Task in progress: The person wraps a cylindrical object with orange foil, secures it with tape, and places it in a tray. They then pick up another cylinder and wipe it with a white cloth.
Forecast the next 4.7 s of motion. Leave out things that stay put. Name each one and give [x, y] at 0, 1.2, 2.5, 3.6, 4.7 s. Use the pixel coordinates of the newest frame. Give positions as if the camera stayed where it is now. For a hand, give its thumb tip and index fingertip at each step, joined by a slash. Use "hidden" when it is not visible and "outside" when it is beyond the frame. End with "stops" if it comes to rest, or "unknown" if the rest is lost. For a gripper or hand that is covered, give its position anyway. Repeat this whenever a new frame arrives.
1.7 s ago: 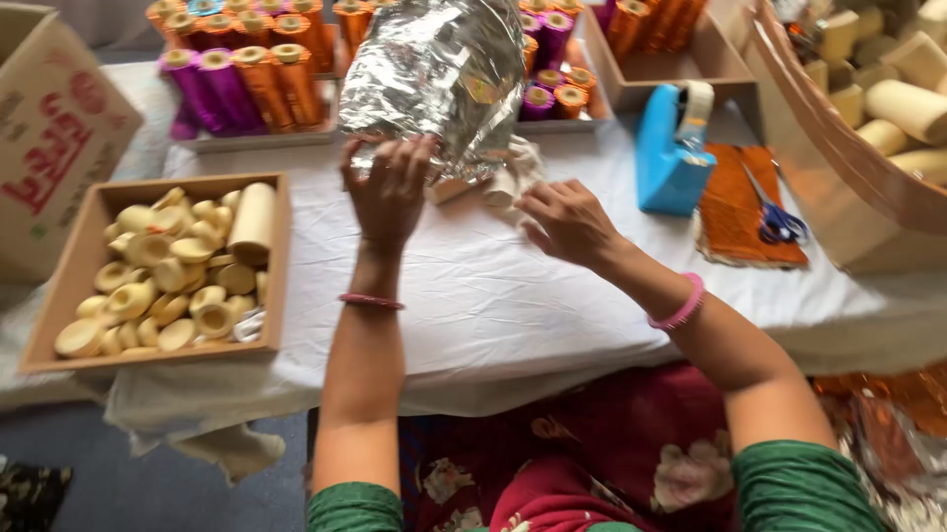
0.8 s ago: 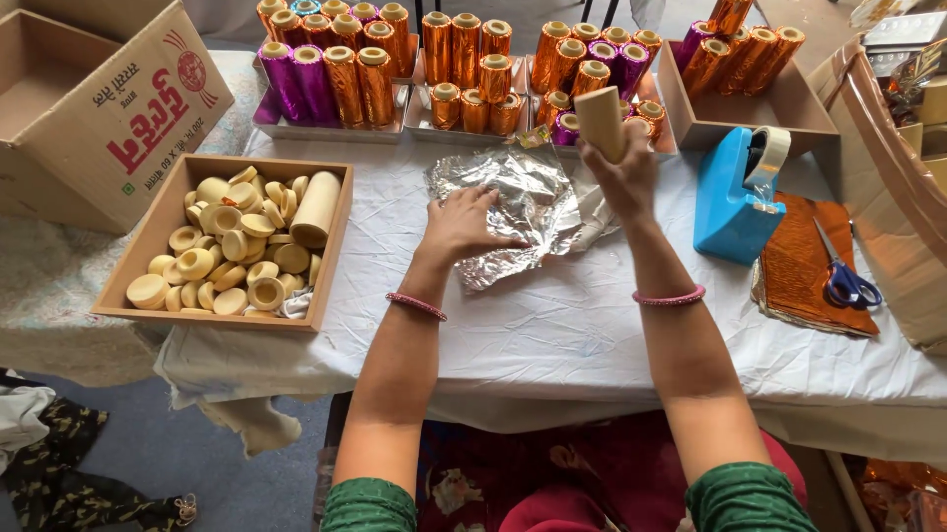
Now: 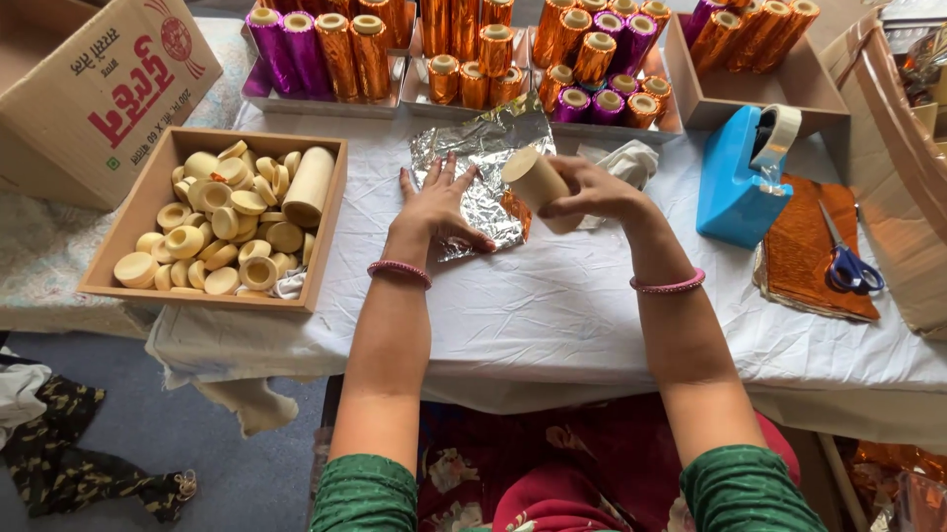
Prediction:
orange and silver foil sheet: [481, 177] [516, 232] [512, 188] [503, 189] [505, 200]
cream wooden cylinder: [540, 188] [510, 198] hidden hidden hidden
left hand: [492, 254]/[472, 167] [496, 243]/[476, 151] [494, 198]/[492, 184] [496, 188]/[489, 161] [498, 215]/[485, 186]
right hand: [542, 211]/[525, 167] [520, 222]/[515, 177] [519, 195]/[540, 184] [503, 227]/[506, 198] [518, 215]/[513, 192]

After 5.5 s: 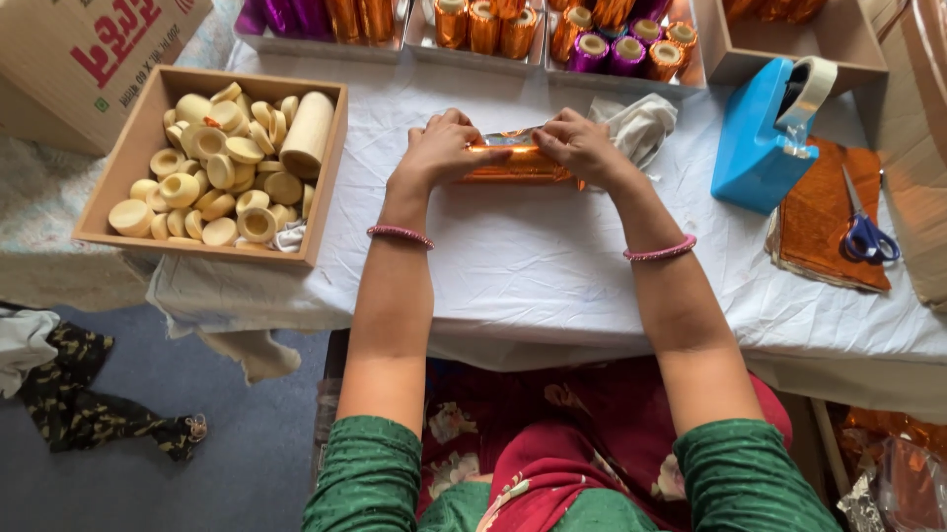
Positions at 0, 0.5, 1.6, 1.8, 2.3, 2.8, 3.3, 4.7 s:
orange and silver foil sheet: [515, 161] [517, 167] [514, 139] [516, 137] [529, 132] [519, 135] [525, 127] [541, 115]
left hand: [505, 162]/[483, 152] [512, 138]/[490, 127] [500, 160]/[500, 129] [504, 163]/[509, 126] [509, 144]/[509, 127] [511, 144]/[510, 129] [502, 150]/[498, 128] [511, 122]/[514, 118]
right hand: [535, 134]/[538, 147] [527, 185]/[526, 149] [542, 156]/[525, 122] [536, 157]/[525, 122] [566, 117]/[553, 116] [524, 152]/[516, 126] [679, 68]/[682, 61] [823, 113]/[833, 110]

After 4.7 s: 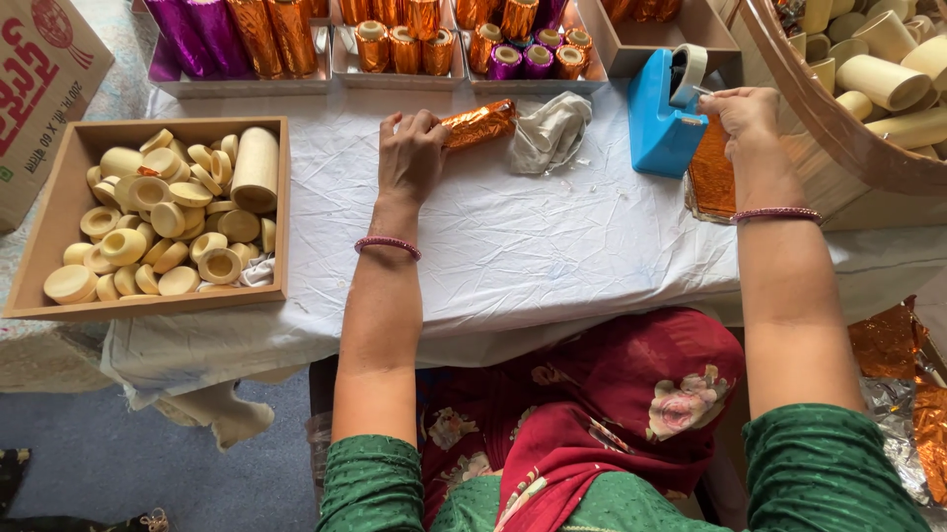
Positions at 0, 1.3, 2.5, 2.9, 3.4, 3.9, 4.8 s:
orange and silver foil sheet: [471, 127] [470, 129] [456, 137] stops
piece of clear tape: [701, 92] [695, 126] hidden hidden hidden hidden hidden
left hand: [444, 137]/[447, 133] [442, 137]/[446, 125] [430, 135]/[432, 98] [441, 135]/[436, 125] [445, 138]/[437, 133] stops
right hand: [702, 98]/[709, 95] [689, 130]/[722, 124] [468, 133]/[467, 97] [462, 141]/[462, 99] [451, 152]/[448, 125] [451, 142]/[455, 143] [447, 156]/[456, 116]

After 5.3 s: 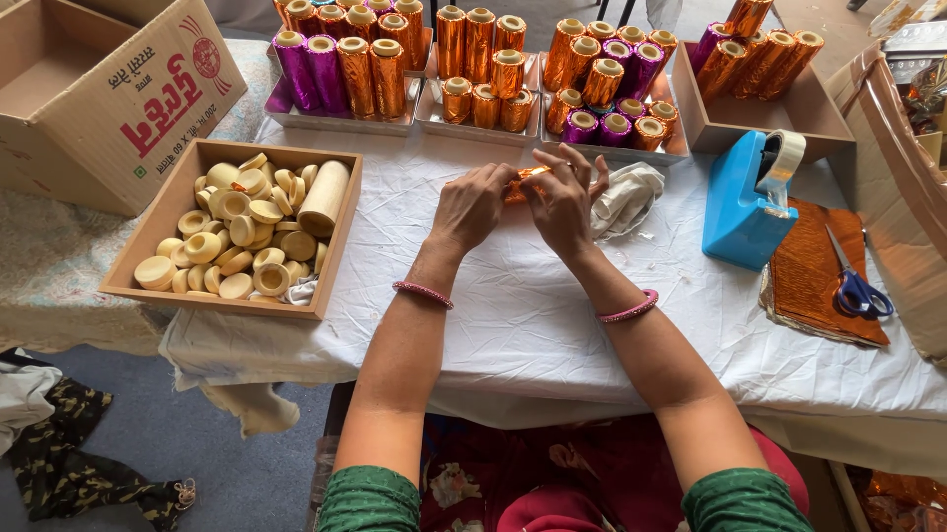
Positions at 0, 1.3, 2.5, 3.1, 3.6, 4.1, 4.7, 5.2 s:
left hand: [508, 185]/[507, 180] [513, 193]/[508, 188] [512, 200]/[506, 133] stops
right hand: [519, 187]/[522, 187] [515, 187]/[522, 189] [520, 193]/[528, 142] [514, 198]/[518, 189] [509, 197]/[515, 163] [518, 195]/[518, 188] [513, 193]/[518, 188] [507, 191]/[525, 173]

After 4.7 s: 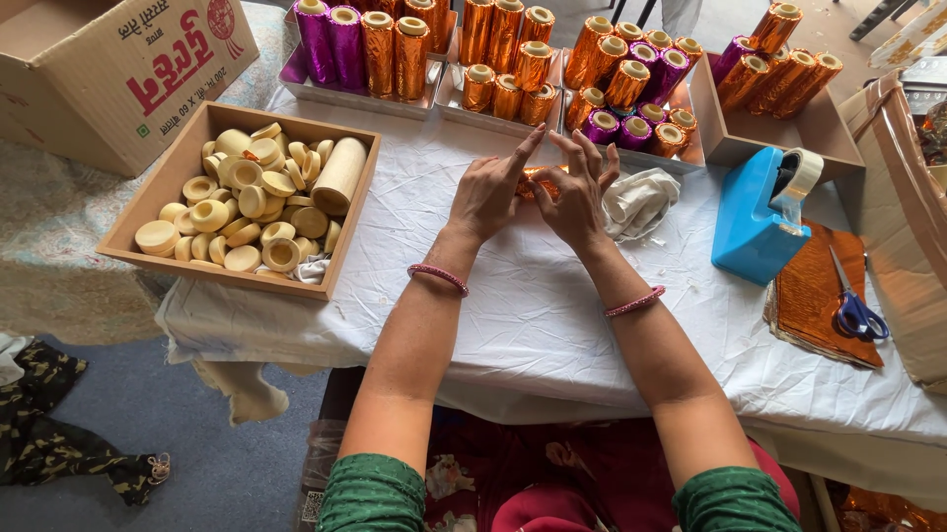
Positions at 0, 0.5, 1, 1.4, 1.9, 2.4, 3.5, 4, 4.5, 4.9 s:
orange and silver foil sheet: [534, 185] [539, 182] [539, 180] [537, 182] [548, 188] [544, 183] [538, 182] [539, 180] [531, 181] [526, 161]
left hand: [520, 180]/[538, 127] [525, 185]/[539, 127] [523, 180]/[538, 124] [520, 185]/[540, 126] [541, 177]/[564, 137] [528, 174]/[549, 126] [528, 188]/[535, 123] [527, 185]/[540, 124] [519, 170]/[490, 105] [534, 164]/[451, 116]
right hand: [529, 188]/[535, 184] [523, 185]/[543, 169] [528, 190]/[532, 177] [534, 190]/[532, 177] [533, 191]/[535, 172] [534, 192]/[532, 178] [532, 182]/[536, 179] [537, 169]/[557, 152] [533, 204]/[538, 156] [534, 187]/[566, 157]

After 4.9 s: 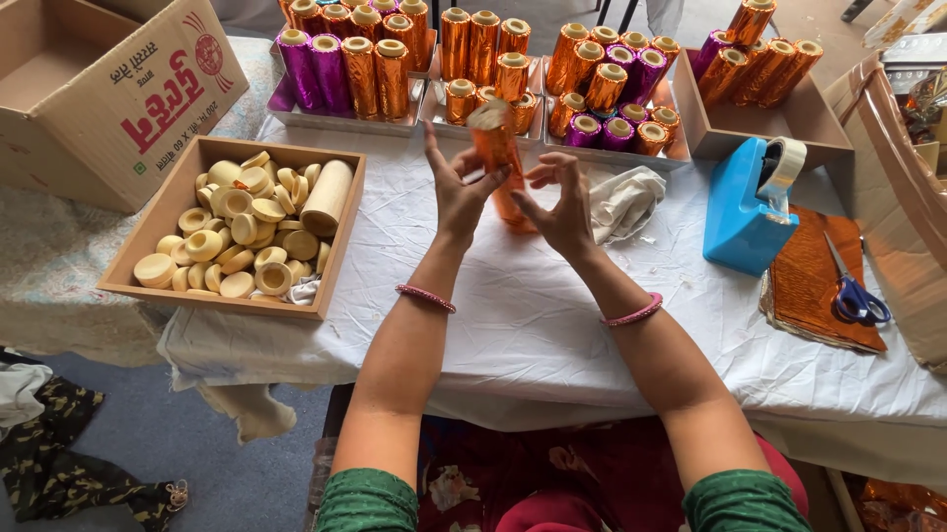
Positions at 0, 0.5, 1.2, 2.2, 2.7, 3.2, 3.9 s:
orange and silver foil sheet: [502, 167] [519, 189] [520, 194] [523, 192] [530, 201] [530, 205] [523, 207]
left hand: [508, 170]/[426, 130] [528, 192]/[467, 116] [512, 176]/[487, 119] [518, 180]/[479, 127] [533, 190]/[489, 119] [529, 187]/[484, 113] [535, 189]/[506, 124]
right hand: [511, 192]/[540, 160] [531, 180]/[539, 173] [529, 180]/[528, 162] [555, 164]/[547, 161] [543, 174]/[539, 153] [535, 185]/[531, 175] [526, 201]/[523, 180]

